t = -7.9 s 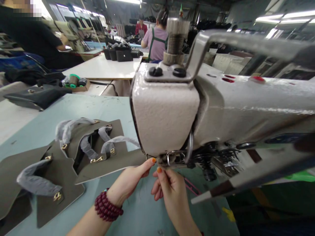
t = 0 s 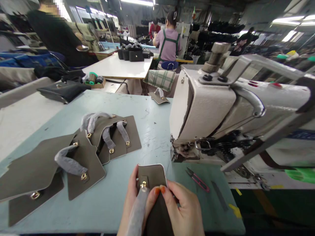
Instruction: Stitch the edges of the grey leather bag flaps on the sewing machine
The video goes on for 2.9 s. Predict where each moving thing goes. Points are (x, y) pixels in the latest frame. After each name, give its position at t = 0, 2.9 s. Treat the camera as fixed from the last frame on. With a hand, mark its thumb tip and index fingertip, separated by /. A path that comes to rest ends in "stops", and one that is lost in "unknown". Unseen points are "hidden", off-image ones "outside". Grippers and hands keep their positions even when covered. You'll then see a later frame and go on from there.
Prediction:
grey leather bag flap with wrapped handle: (150, 208) (115, 199)
left hand: (156, 186)/(137, 165) (123, 192)/(128, 184)
right hand: (164, 186)/(159, 195) (145, 198)/(143, 200)

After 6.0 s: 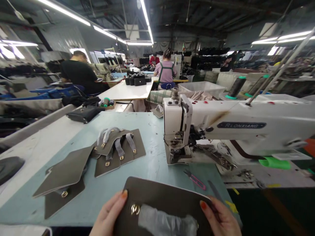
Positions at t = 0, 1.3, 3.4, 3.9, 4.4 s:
grey leather bag flap with wrapped handle: (166, 211) (157, 143) stops
left hand: (127, 194)/(135, 195) (158, 142)/(157, 141) (157, 149)/(159, 146) (158, 148)/(160, 146) (160, 154)/(158, 159)
right hand: (201, 202)/(198, 202) (170, 155)/(168, 169) unknown

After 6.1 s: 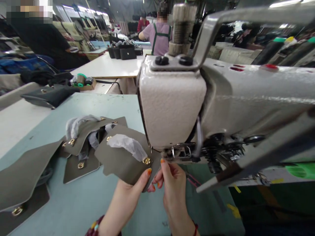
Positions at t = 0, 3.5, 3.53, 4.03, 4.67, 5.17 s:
grey leather bag flap with wrapped handle: (127, 154) (142, 176) (142, 175) (133, 176) (125, 177) (122, 172)
left hand: (151, 171)/(151, 178) (143, 188)/(142, 169) (143, 188)/(142, 169) (144, 167)/(149, 155) (150, 174)/(155, 159) (153, 174)/(158, 161)
right hand: (161, 160)/(159, 178) (174, 175)/(165, 176) (172, 174)/(164, 175) (164, 176)/(154, 174) (162, 173)/(154, 177) (160, 171)/(151, 175)

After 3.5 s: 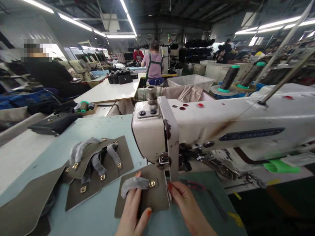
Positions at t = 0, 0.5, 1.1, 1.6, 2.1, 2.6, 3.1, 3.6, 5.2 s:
grey leather bag flap with wrapped handle: (142, 191) (134, 191) (126, 192) (124, 188) (123, 185) (124, 185) (126, 184) (125, 184) (128, 183)
left hand: (145, 206)/(142, 185) (144, 182)/(148, 170) (149, 187)/(153, 173) (152, 187)/(156, 175) unknown
right hand: (169, 185)/(162, 188) (160, 186)/(152, 186) (160, 185)/(153, 190) (158, 183)/(150, 188) (156, 179)/(149, 181) (160, 186)/(152, 187) (168, 192)/(158, 196) (162, 193)/(157, 197) (171, 183)/(161, 192)

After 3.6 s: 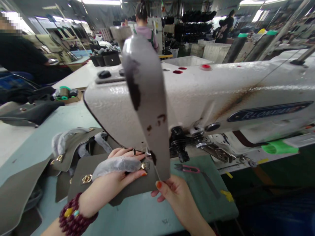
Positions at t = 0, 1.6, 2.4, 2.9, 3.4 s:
grey leather bag flap with wrapped handle: (114, 174) (118, 173) (114, 173) (115, 166) (113, 163)
right hand: (156, 180)/(151, 184) (165, 169)/(155, 179) (157, 173)/(153, 181) (157, 168)/(152, 180) (155, 157)/(154, 176)

